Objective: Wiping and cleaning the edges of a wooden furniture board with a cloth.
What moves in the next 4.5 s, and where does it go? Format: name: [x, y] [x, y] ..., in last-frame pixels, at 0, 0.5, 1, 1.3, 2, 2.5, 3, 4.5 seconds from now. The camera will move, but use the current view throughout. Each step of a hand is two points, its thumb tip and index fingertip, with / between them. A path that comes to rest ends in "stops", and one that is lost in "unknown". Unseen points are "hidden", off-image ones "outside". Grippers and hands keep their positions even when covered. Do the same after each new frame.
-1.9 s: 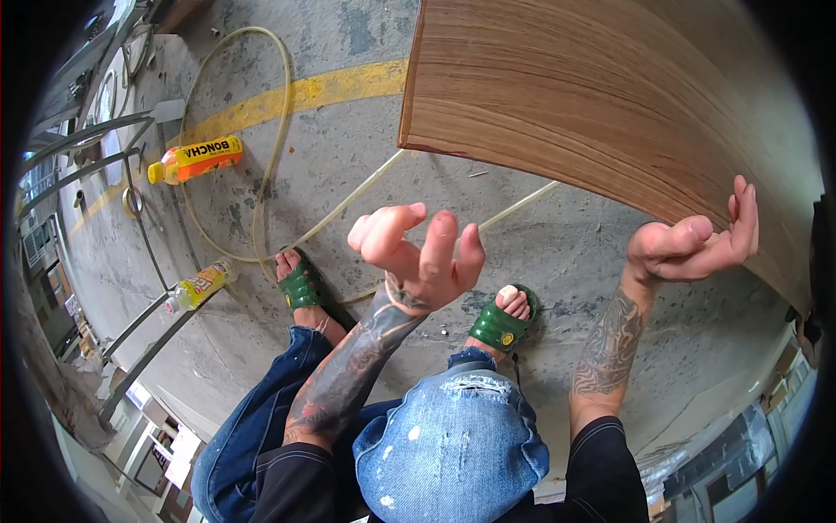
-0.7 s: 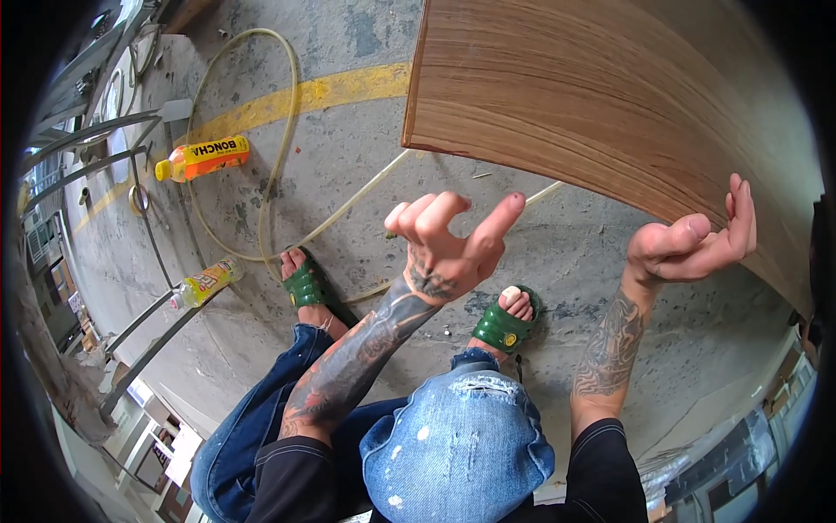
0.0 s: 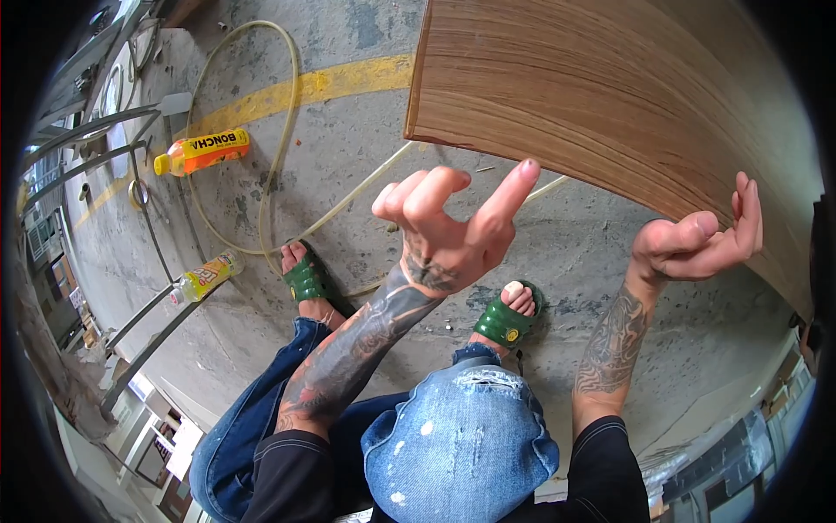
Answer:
black L-shaped corner pieces: hidden hidden [816, 255] [816, 255] [801, 233] [805, 243] stops
left hand: [493, 204]/[512, 170] [492, 204]/[501, 171] [462, 191]/[459, 153] [372, 150]/[297, 98] [284, 91]/[302, 11] outside outside outside
right hand: [716, 220]/[755, 184] [720, 219]/[759, 188] [711, 218]/[747, 184] [690, 228]/[725, 198] [796, 241]/[815, 233] unknown

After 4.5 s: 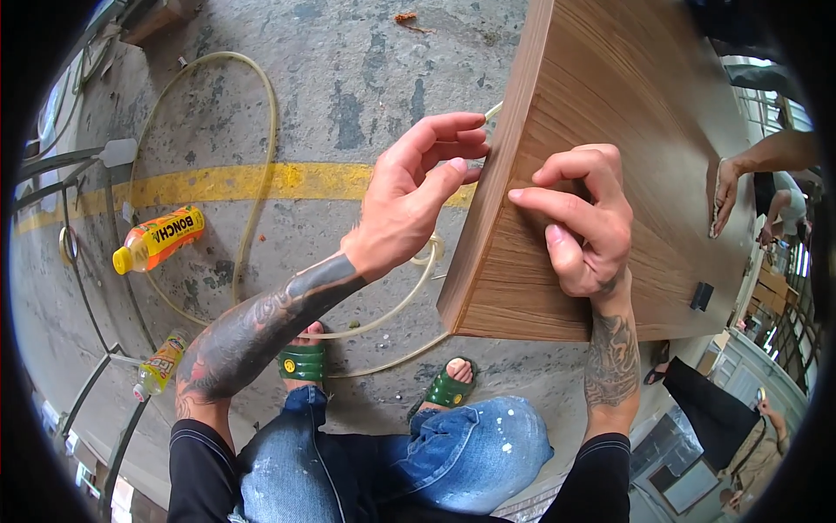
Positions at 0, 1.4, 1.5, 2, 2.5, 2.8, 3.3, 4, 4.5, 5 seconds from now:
left hand: [469, 158]/[476, 115] [460, 167]/[472, 125] [456, 163]/[469, 121] [437, 156]/[449, 114] [396, 311]/[412, 265] [388, 310]/[399, 257] [606, 343]/[660, 293] [641, 403]/[685, 377] [319, 333]/[348, 206] [98, 303]/[95, 205]
right hand: [552, 236]/[524, 197] [507, 340]/[482, 306] [500, 346]/[475, 317] [470, 364]/[446, 329] [448, 382]/[439, 334] [439, 366]/[429, 328] [640, 469]/[667, 461] [663, 484]/[670, 476] unknown

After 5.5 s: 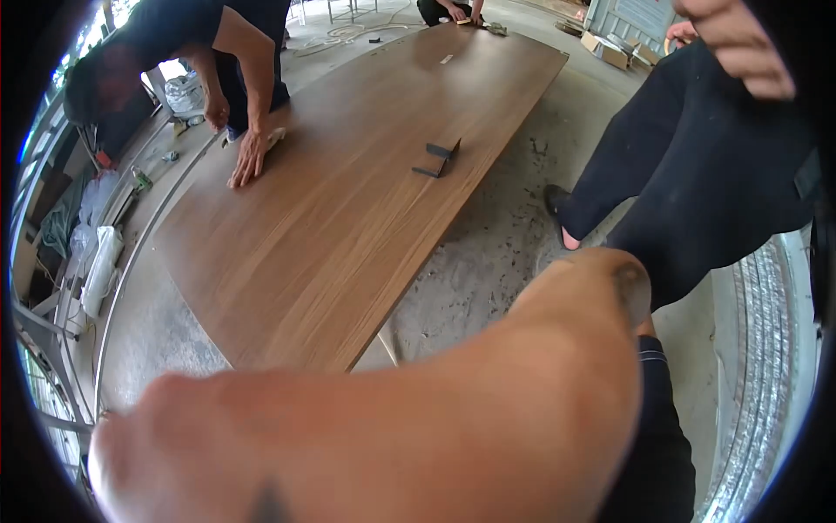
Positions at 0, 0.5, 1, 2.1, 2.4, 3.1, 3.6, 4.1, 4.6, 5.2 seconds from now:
grey-white wiping cloth: [496, 29] [496, 29] [496, 29] [496, 29] [496, 29] [496, 29] [407, 155] [396, 372] [311, 489] [212, 316]
black L-shaped corner pieces: [438, 158] [438, 158] [438, 158] [406, 176] [474, 206] [506, 322] stops
left hand: [247, 464]/[242, 443] [256, 450]/[253, 426] [297, 417]/[290, 390] [327, 377]/[329, 357] [353, 338]/[362, 318] [413, 323]/[411, 301] [387, 342]/[382, 319] [377, 415]/[381, 394] [333, 464]/[351, 454] [230, 383]/[196, 357]
right hand: outside/[223, 473] [347, 499]/[324, 458] [597, 439]/[466, 427] [423, 181]/[408, 172] [486, 221]/[478, 204] [500, 235]/[496, 216] [399, 180]/[397, 156] [409, 339]/[383, 331] [355, 482]/[364, 473] [196, 373]/[192, 347]

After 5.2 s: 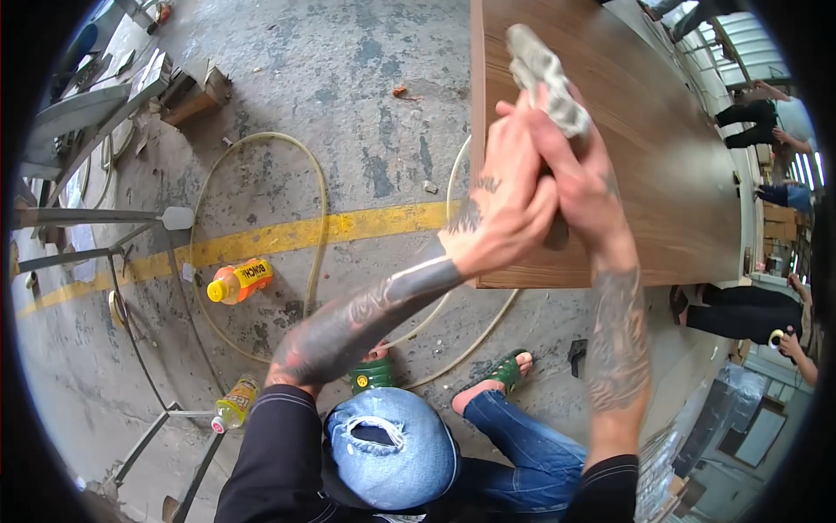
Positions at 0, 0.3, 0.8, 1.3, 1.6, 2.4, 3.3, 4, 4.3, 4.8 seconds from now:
grey-white wiping cloth: [549, 89] [595, 160] [494, 134] [489, 145] [497, 147] [496, 171] [537, 167] [594, 196] [601, 184] [504, 115]
left hand: [531, 173]/[538, 98] [520, 264]/[545, 233] [451, 117]/[471, 104] [446, 125]/[470, 110] [447, 134]/[471, 118] [442, 179]/[444, 137] [477, 167]/[469, 111] [594, 125]/[579, 106] [597, 165]/[585, 138] [435, 181]/[447, 174]
right hand: [543, 116]/[531, 79] [581, 159]/[585, 138] [497, 155]/[490, 122] [499, 155]/[501, 151] [497, 150]/[499, 150] [498, 179]/[504, 180] [533, 157]/[523, 159] [644, 225]/[610, 186] [621, 175]/[618, 136] [514, 145]/[514, 118]

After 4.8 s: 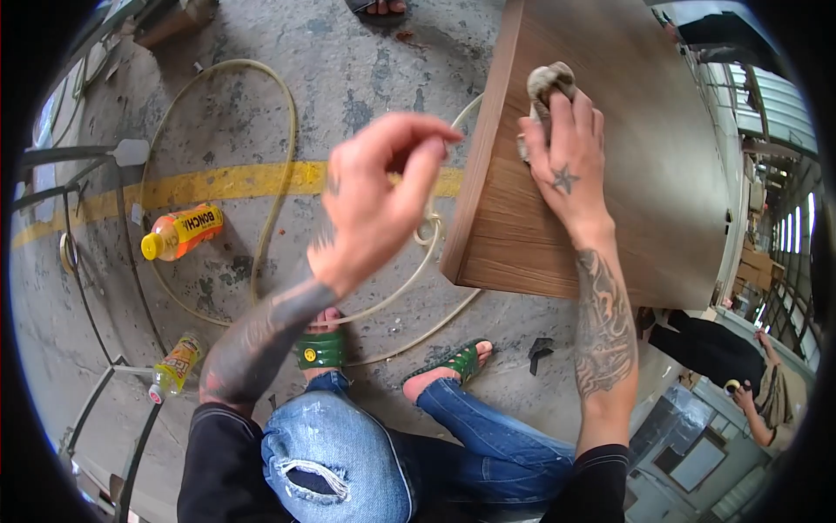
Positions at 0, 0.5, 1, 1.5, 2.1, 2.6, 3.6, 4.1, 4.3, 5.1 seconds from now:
grey-white wiping cloth: [547, 94] [483, 91] [492, 108] [467, 152] [437, 207] [483, 250] [544, 143] [540, 160] [532, 146] [527, 178]
left hand: [449, 151]/[466, 145] [423, 108]/[434, 92] [362, 113]/[371, 95] [377, 126]/[384, 109] [327, 212]/[336, 187] [374, 140]/[383, 118] [469, 125]/[496, 103] [471, 131]/[497, 110] [467, 131]/[496, 108] [464, 152]/[494, 129]
right hand: [546, 131]/[555, 101] [515, 85]/[498, 84] [520, 103]/[530, 103] [486, 130]/[509, 119] [480, 221]/[478, 197] [532, 278]/[503, 261] [553, 157]/[548, 131] [545, 177]/[541, 149] [542, 162]/[538, 134] [537, 195]/[534, 168]

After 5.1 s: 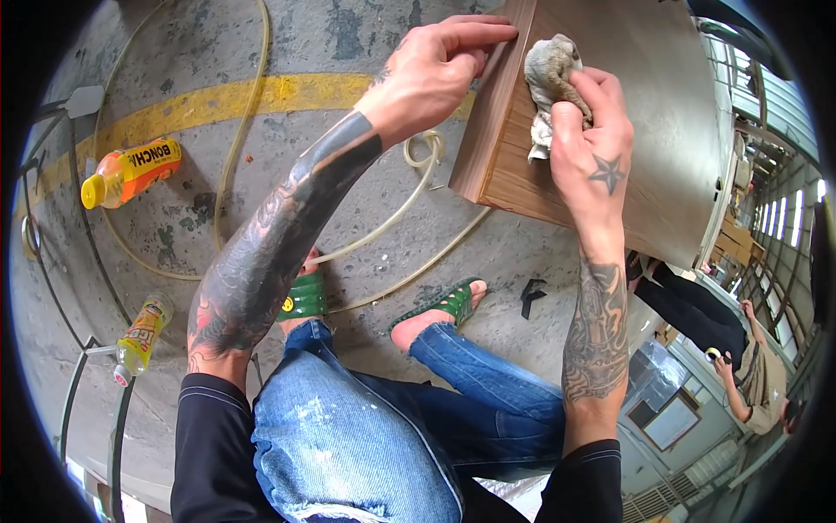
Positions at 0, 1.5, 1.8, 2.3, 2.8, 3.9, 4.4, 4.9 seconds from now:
grey-white wiping cloth: [553, 86] [535, 133] [529, 180] [505, 218] [491, 273] [537, 200] [548, 229] [590, 233]
left hand: [473, 55]/[509, 34] [477, 58]/[511, 37] [473, 61]/[506, 39] [469, 62]/[503, 40] [470, 62]/[502, 36] [421, 147]/[440, 108] [522, 237]/[525, 176] [566, 223]/[569, 182]
right hand: [566, 105]/[559, 77] [550, 159]/[540, 122] [542, 208]/[523, 175] [528, 237]/[513, 207] [528, 282]/[506, 267] [556, 230]/[538, 193] [575, 229]/[542, 174] [590, 236]/[602, 183]

